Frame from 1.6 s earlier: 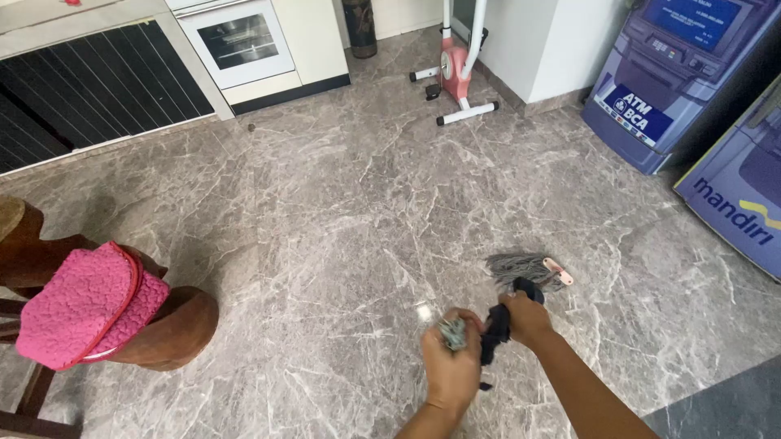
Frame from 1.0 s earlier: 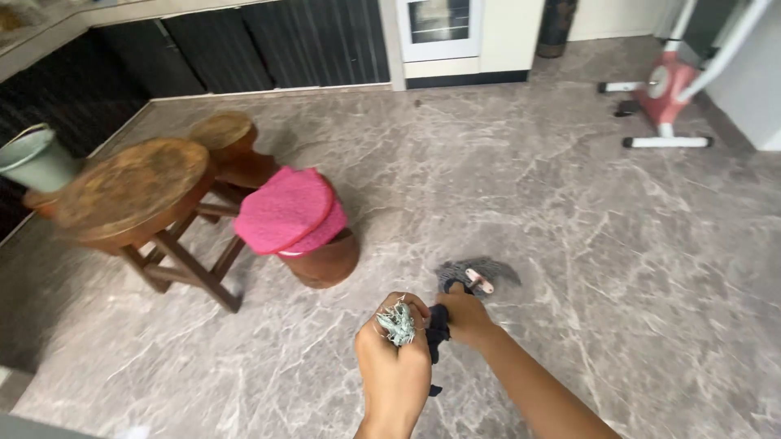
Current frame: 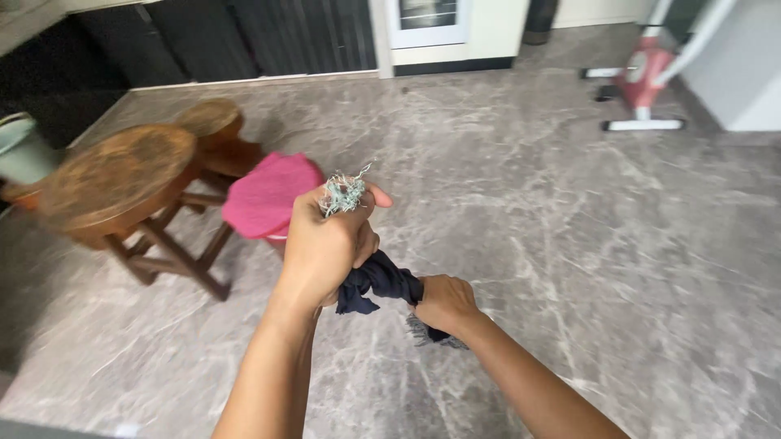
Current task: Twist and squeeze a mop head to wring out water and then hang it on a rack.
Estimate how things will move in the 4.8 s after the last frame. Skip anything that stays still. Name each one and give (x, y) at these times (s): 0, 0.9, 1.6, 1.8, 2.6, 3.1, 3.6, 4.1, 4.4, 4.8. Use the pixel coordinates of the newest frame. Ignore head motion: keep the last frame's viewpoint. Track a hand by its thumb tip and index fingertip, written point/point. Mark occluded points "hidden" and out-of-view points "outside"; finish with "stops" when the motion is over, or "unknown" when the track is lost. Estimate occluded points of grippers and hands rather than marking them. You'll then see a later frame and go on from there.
grey string mop with cloth-wrapped handle: (393, 280) (605, 357) outside (266, 414) outside outside outside outside (143, 428) (172, 346)
left hand: (369, 204)/(382, 207) (614, 314)/(633, 324) (210, 377)/(232, 355) (190, 369)/(220, 334) outside outside outside outside outside (64, 369)/(68, 357)
right hand: (412, 304)/(413, 300) (600, 358)/(609, 349) (276, 370)/(289, 341) (281, 382)/(296, 362) outside/(695, 409) outside outside outside (205, 400)/(207, 392) (205, 340)/(215, 330)

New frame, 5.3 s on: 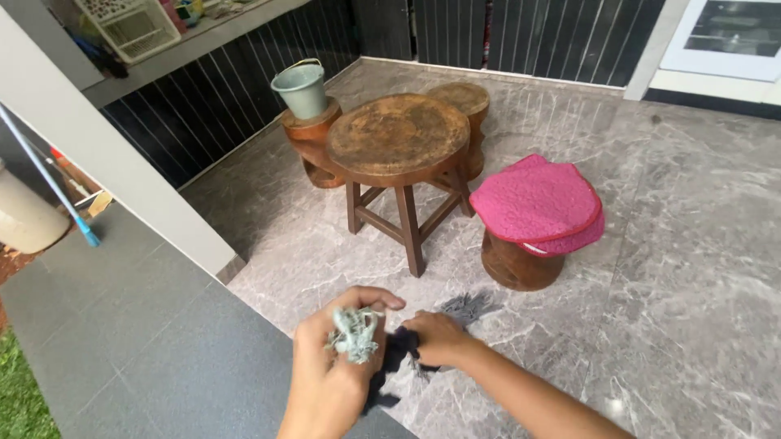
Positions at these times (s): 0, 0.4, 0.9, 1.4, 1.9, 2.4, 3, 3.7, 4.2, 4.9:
grey string mop with cloth-wrapped handle: (399, 345) (405, 278) (408, 233) (419, 216) (361, 236) (292, 237) (227, 204) (155, 194) (134, 212) (139, 227)
left hand: (373, 310)/(388, 306) (388, 299)/(398, 287) (389, 240)/(391, 235) (399, 199)/(402, 197) (324, 187)/(331, 181) (235, 206)/(245, 189) (167, 153)/(176, 154) (101, 126)/(110, 127) (58, 148)/(73, 149) (66, 155)/(77, 159)
right hand: (409, 348)/(410, 343) (415, 291)/(417, 284) (409, 244)/(413, 239) (423, 228)/(425, 228) (380, 254)/(386, 251) (315, 254)/(322, 248) (266, 225)/(270, 221) (203, 219)/(212, 222) (190, 238)/(200, 237) (201, 257)/(210, 253)

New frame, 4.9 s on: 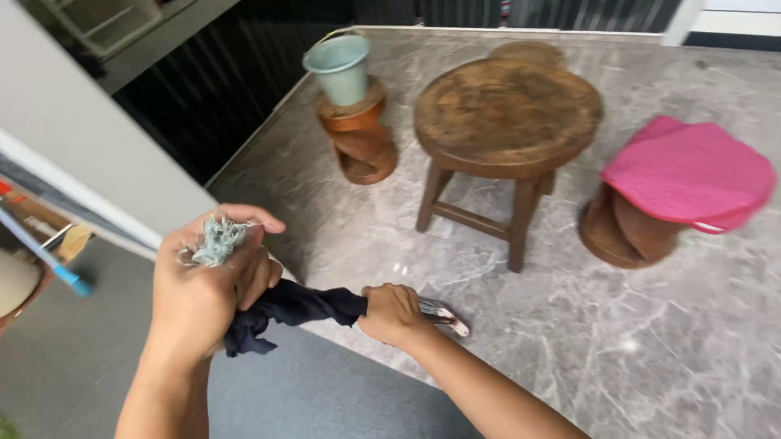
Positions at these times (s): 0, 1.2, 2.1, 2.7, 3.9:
grey string mop with cloth-wrapped handle: (320, 304) (570, 345) (683, 401) outside outside
left hand: (258, 226)/(278, 230) (671, 303)/(698, 312) outside outside unknown
right hand: (363, 316)/(364, 305) (546, 346)/(554, 342) (605, 395)/(609, 399) outside outside

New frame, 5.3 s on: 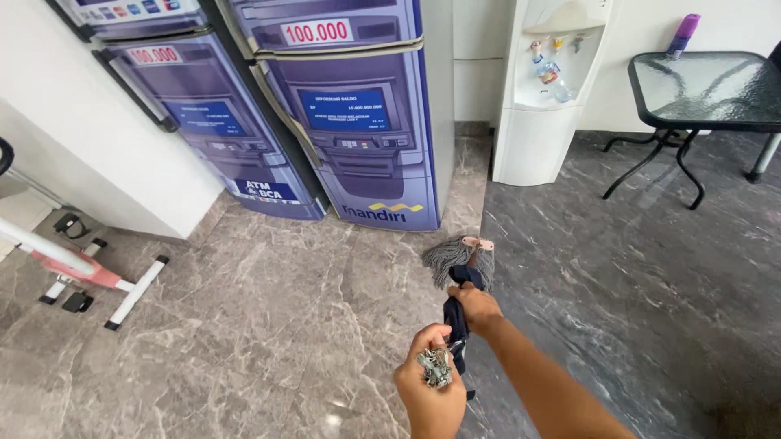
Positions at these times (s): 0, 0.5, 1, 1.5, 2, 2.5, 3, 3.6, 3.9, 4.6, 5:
grey string mop with cloth-wrapped handle: (455, 316) (471, 292) (512, 244) (531, 274) (563, 287) (552, 284) outside outside outside (748, 364) (698, 402)
left hand: (443, 354)/(444, 331) (458, 303)/(464, 287) (512, 249)/(513, 232) (523, 232)/(537, 205) (567, 269)/(572, 268) (566, 282)/(570, 277) (662, 361)/(660, 361) outside outside outside outside
right hand: (459, 310)/(449, 293) (475, 295)/(467, 282) (509, 262)/(501, 245) (517, 286)/(513, 272) (553, 309)/(544, 291) (551, 305)/(535, 281) (503, 420)/(493, 376) outside outside (692, 378)/(693, 366) (616, 416)/(604, 391)

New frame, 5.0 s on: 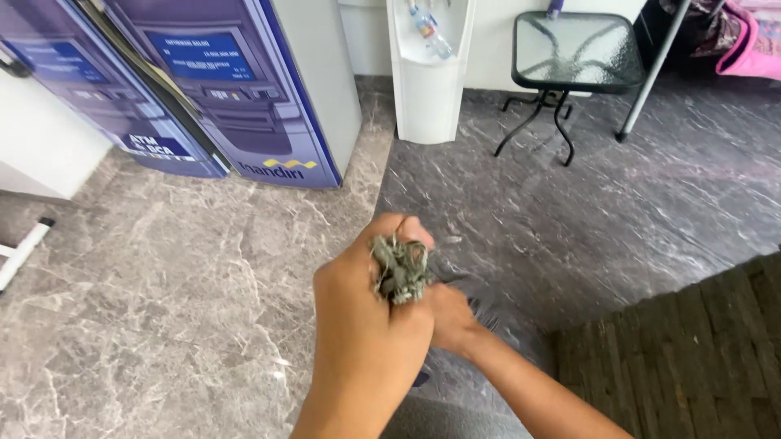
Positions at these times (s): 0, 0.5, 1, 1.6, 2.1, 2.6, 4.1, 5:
grey string mop with cloth-wrapped handle: (425, 288) (413, 223) (367, 409) outside outside outside hidden outside
left hand: (417, 234)/(427, 243) (417, 236)/(419, 238) (300, 424)/(310, 392) outside outside outside unknown
right hand: (407, 316)/(405, 297) (406, 252)/(408, 241) (360, 383)/(368, 364) outside outside outside outside outside

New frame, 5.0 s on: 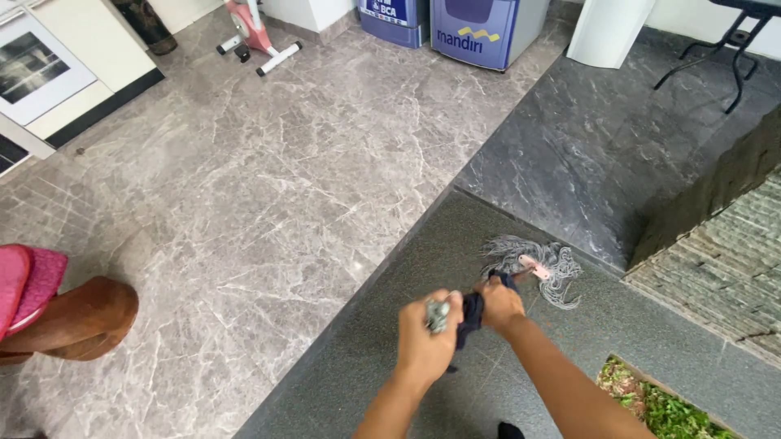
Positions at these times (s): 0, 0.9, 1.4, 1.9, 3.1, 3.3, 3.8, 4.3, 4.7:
grey string mop with cloth-wrapped handle: (472, 306) (320, 338) (441, 231) (429, 307) (623, 316) (607, 349) outside outside outside
left hand: (459, 296)/(456, 317) (261, 313)/(272, 328) (440, 219)/(439, 237) (421, 260)/(419, 290) (667, 304)/(658, 325) (645, 341)/(630, 365) outside outside outside
right hand: (479, 313)/(473, 292) (346, 338)/(332, 322) (444, 245)/(434, 233) (435, 316)/(432, 291) (588, 313)/(590, 301) (585, 342)/(581, 322) outside (419, 413)/(428, 407) (425, 415)/(429, 393)

